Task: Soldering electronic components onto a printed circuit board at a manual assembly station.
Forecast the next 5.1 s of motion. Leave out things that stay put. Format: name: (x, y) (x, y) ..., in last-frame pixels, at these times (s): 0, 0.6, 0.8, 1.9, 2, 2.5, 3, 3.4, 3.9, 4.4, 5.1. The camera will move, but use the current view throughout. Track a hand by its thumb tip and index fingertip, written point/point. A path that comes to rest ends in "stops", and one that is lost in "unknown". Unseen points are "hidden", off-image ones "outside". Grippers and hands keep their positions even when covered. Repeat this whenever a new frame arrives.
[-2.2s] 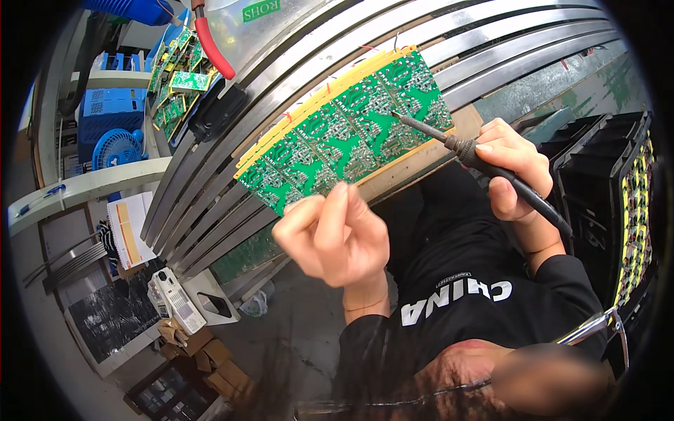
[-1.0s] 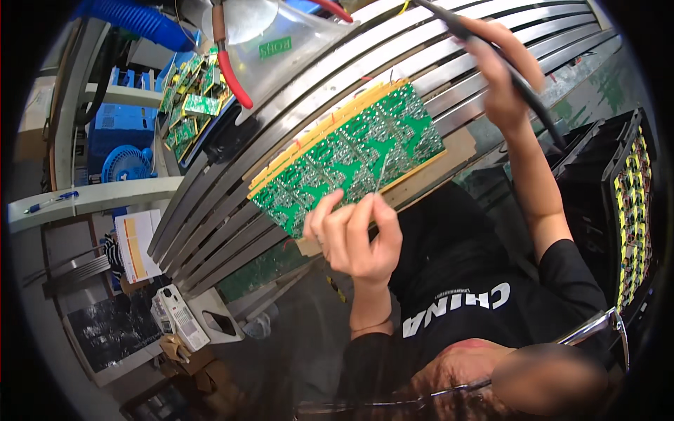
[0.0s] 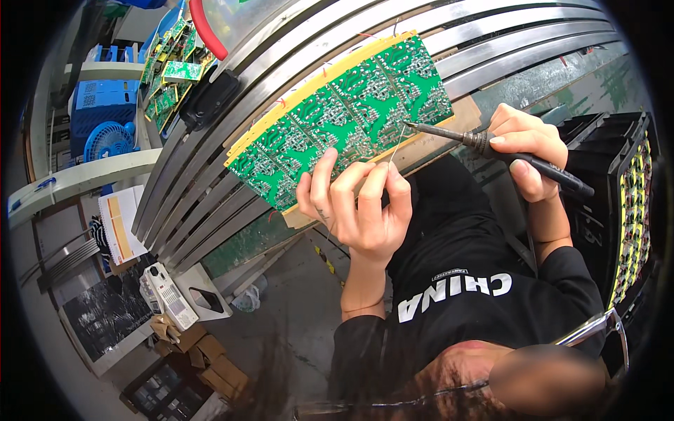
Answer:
black soldering iron: (497, 151) (494, 159) (491, 164) (479, 163) (479, 162) (506, 168) (492, 179) (494, 181) (503, 181) (494, 178) outside
thin solder wire: (397, 146) (399, 142) (400, 138) (387, 142) (386, 143) (401, 151) (404, 146) (399, 149) (399, 150) (399, 153) (380, 176)
left hand: (384, 167)/(387, 171) (387, 162)/(390, 158) (385, 162)/(391, 158) (378, 165)/(382, 160) (378, 167)/(382, 162) (385, 173)/(389, 172) (391, 166)/(396, 161) (388, 168)/(391, 164) (390, 167)/(391, 164) (389, 170)/(390, 171) (365, 190)/(374, 188)
right hand: (506, 170)/(487, 147) (499, 184)/(483, 159) (492, 193)/(479, 167) (480, 179)/(466, 175) (480, 177)/(466, 172) (501, 194)/(492, 176) (489, 196)/(476, 187) (491, 200)/(473, 190) (500, 204)/(486, 192) (493, 200)/(476, 188) outside

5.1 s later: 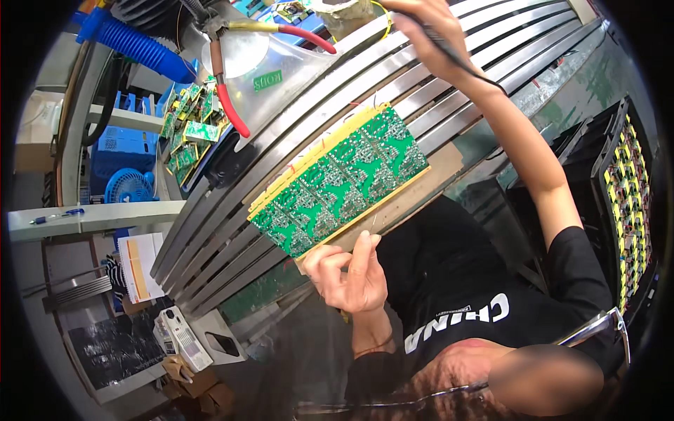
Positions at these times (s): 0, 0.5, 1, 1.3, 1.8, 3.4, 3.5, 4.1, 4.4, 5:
black soldering iron: (432, 34) (484, 126) (436, 194) (424, 197) (437, 184) (430, 181) (431, 182) (435, 219) (433, 223) (441, 213)
thin solder wire: (374, 223) (367, 198) (342, 192) (338, 196) (340, 202) (327, 193) (327, 196) (351, 223) (351, 226) (364, 217)
left hand: (363, 236)/(369, 234) (357, 221)/(362, 216) (338, 216)/(339, 213) (334, 220)/(335, 216) (335, 227)/(337, 224) (330, 215)/(326, 212) (330, 220)/(325, 217) (345, 243)/(347, 243) (345, 245)/(346, 246) (356, 238)/(355, 238)
right hand: (399, 19)/(386, 2) (493, 146)/(478, 111) (442, 211)/(426, 193) (426, 216)/(412, 198) (444, 203)/(427, 182) (428, 206)/(413, 184) (434, 206)/(419, 183) (442, 238)/(425, 222) (439, 242)/(423, 227) (451, 234)/(435, 216)

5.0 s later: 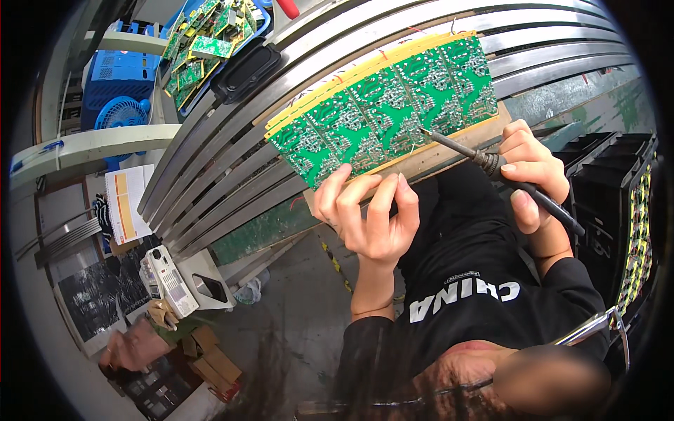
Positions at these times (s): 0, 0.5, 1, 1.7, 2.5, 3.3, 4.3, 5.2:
black soldering iron: (503, 172) (504, 168) (507, 171) (506, 179) (509, 169) (473, 164) (477, 167) (460, 177)
thin solder wire: (410, 157) (409, 151) (409, 151) (406, 162) (378, 156) (357, 148) (368, 140) (362, 136)
left hand: (394, 180)/(396, 179) (394, 173)/(396, 175) (396, 173)/(400, 174) (390, 183)/(395, 184) (363, 176)/(365, 179) (350, 171)/(350, 170) (359, 164)/(359, 164) (351, 161)/(351, 158)
right hand: (508, 197)/(497, 173) (510, 194)/(500, 169) (509, 195)/(499, 173) (510, 201)/(499, 180) (517, 195)/(506, 170) (483, 195)/(469, 171) (493, 198)/(477, 172) (453, 205)/(443, 181)

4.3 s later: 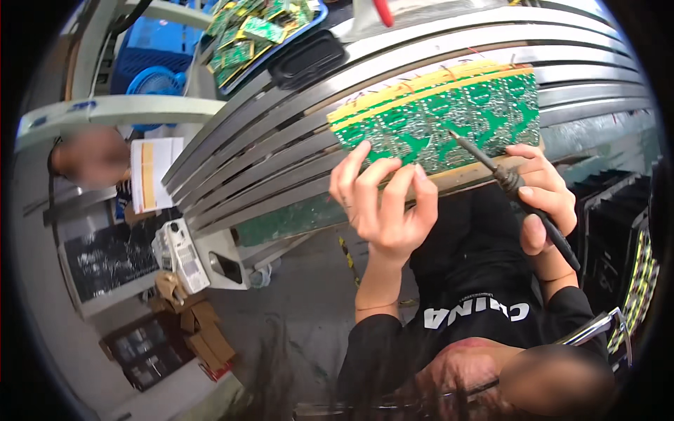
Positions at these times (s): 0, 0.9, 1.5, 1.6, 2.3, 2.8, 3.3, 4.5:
black soldering iron: (516, 191) (502, 197) (497, 182) (498, 182) (501, 180) (495, 183) (490, 184) (492, 212)
thin solder wire: (423, 149) (419, 145) (418, 135) (419, 134) (419, 135) (410, 139) (407, 134) (407, 182)
left hand: (411, 170)/(413, 170) (404, 165)/(408, 164) (407, 155)/(410, 150) (407, 155)/(410, 150) (406, 154)/(411, 151) (400, 157)/(404, 155) (398, 153)/(401, 150) (395, 197)/(398, 194)
right hand: (525, 219)/(516, 195) (492, 221)/(487, 199) (494, 207)/(489, 184) (495, 208)/(490, 184) (500, 206)/(492, 181) (493, 208)/(486, 184) (485, 208)/(481, 187) (491, 236)/(483, 216)

